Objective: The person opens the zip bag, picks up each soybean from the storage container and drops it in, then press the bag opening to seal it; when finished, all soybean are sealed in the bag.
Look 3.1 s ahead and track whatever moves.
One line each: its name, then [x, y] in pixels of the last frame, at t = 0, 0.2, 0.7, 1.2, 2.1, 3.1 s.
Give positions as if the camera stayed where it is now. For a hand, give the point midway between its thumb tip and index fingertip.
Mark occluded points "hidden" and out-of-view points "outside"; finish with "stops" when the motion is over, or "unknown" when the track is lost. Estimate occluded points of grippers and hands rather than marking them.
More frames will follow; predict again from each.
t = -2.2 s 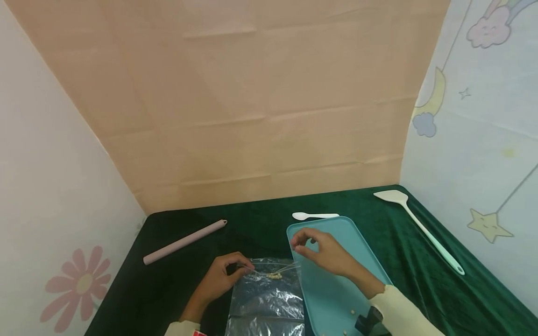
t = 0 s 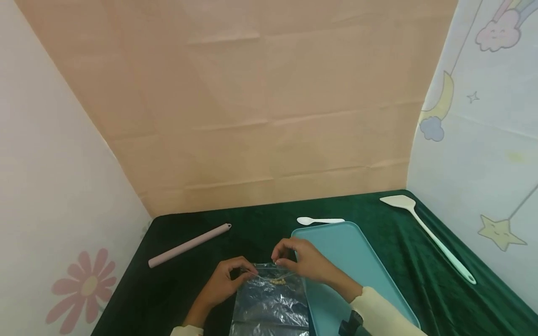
soybean: hidden hidden hidden outside [301, 266] hidden
right hand: [279, 265] [277, 270] [318, 268] outside [306, 270] [328, 269]

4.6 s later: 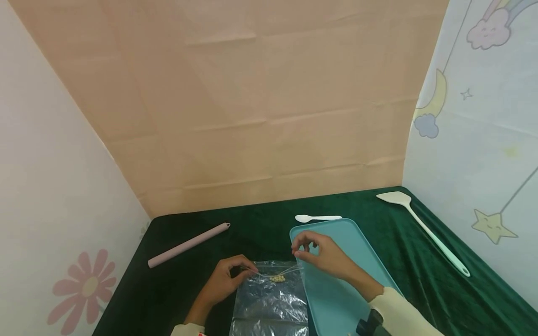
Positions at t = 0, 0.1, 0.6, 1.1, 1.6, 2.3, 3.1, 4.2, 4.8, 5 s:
soybean: hidden hidden hidden [390, 328] [380, 313] [369, 296] [289, 258] hidden hidden hidden
soybean: hidden hidden [349, 335] [349, 335] [349, 335] [349, 335] hidden hidden [342, 315] [338, 306]

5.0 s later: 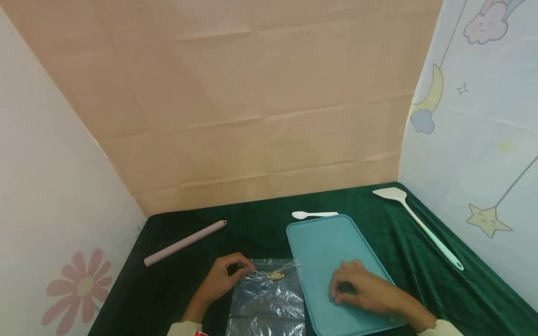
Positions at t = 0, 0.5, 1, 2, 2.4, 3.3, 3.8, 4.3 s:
soybean: [335, 301] [290, 253] hidden hidden hidden hidden hidden hidden
soybean: [392, 319] hidden hidden [392, 319] [380, 307] [287, 258] hidden hidden
right hand: [339, 303] [295, 258] [317, 254] [399, 321] [386, 313] [292, 257] [295, 266] [293, 260]

